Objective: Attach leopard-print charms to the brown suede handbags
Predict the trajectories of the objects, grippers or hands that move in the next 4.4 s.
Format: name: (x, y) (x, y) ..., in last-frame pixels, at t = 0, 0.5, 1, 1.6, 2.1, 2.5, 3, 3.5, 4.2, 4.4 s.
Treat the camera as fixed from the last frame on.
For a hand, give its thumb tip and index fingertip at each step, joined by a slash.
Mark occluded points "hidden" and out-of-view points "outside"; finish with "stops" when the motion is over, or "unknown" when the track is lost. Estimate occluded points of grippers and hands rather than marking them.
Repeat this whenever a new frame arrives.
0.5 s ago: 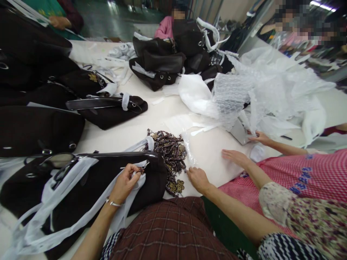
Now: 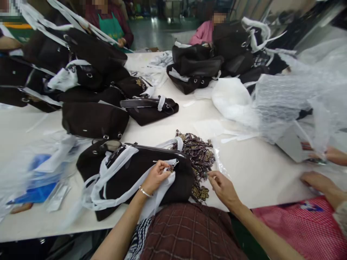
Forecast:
brown suede handbag with white-wrapped handles: (136, 176) (137, 172) (137, 170) stops
small metal charm clasp: (171, 168) (175, 171) (174, 169) (175, 172) (176, 173) (176, 173) (175, 172) (176, 171) (172, 174) (172, 173)
left hand: (172, 172)/(169, 168) (176, 176)/(171, 173) (174, 174)/(170, 176) (174, 172)/(172, 176) (175, 173)/(173, 177) (176, 173)/(173, 177) (175, 172)/(173, 176) (171, 169)/(172, 177) (168, 177)/(168, 181) (169, 172)/(169, 175)
right hand: (210, 178)/(208, 178) (179, 170)/(180, 172) (178, 165)/(178, 168) (180, 173)/(180, 173) (179, 176)/(180, 172) (178, 176)/(180, 172) (177, 176)/(180, 172) (176, 176)/(179, 174) (176, 179)/(173, 179) (178, 177)/(171, 176)

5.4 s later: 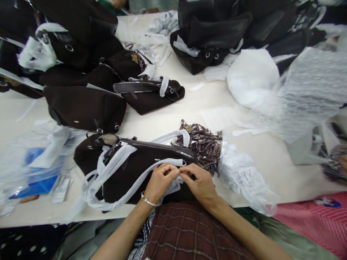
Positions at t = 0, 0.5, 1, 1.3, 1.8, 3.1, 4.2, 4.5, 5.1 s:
right hand: (181, 173)/(179, 172) (180, 174)/(180, 177) (179, 174)/(180, 171) (182, 177)/(184, 175) (181, 174)/(182, 177) (184, 174)/(185, 178) (187, 176)/(187, 180) (186, 175)/(187, 178) (189, 172)/(186, 172)

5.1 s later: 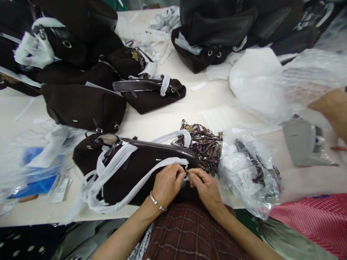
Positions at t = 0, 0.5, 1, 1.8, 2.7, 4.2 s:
small metal charm clasp: (187, 173) (186, 171) (187, 176) (185, 166) (184, 160) (189, 162)
left hand: (182, 172)/(182, 176) (184, 173)/(183, 176) (186, 176)/(183, 176) (176, 169)/(179, 173) (182, 161)/(182, 161) (190, 156)/(187, 160)
right hand: (190, 174)/(187, 174) (190, 174)/(187, 173) (190, 176)/(189, 177) (194, 164)/(193, 165) (188, 164)/(182, 161) (191, 161)/(187, 162)

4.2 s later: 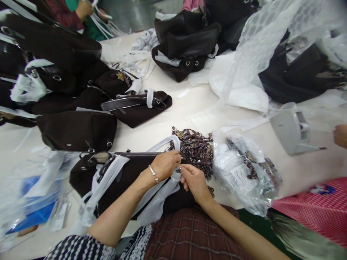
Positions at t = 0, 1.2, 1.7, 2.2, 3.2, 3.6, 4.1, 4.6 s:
left hand: (179, 162)/(177, 166) (176, 165)/(178, 169) (173, 164)/(174, 169) (174, 166)/(177, 169) (173, 166)/(177, 170) (172, 162)/(176, 164) (173, 161)/(177, 165) (175, 163)/(178, 164)
right hand: (181, 167)/(178, 168) (182, 167)/(181, 169) (178, 168)/(176, 168) (176, 170)/(176, 174) (177, 173)/(178, 177) (179, 167)/(176, 168) (179, 167)/(176, 167) (180, 167)/(178, 171)

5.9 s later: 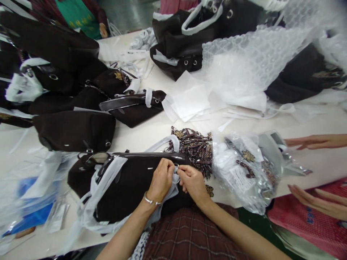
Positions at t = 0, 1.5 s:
small metal charm clasp: (177, 168) (180, 174)
left hand: (172, 166)/(174, 169) (177, 173)/(176, 175)
right hand: (178, 170)/(177, 169) (181, 174)/(182, 176)

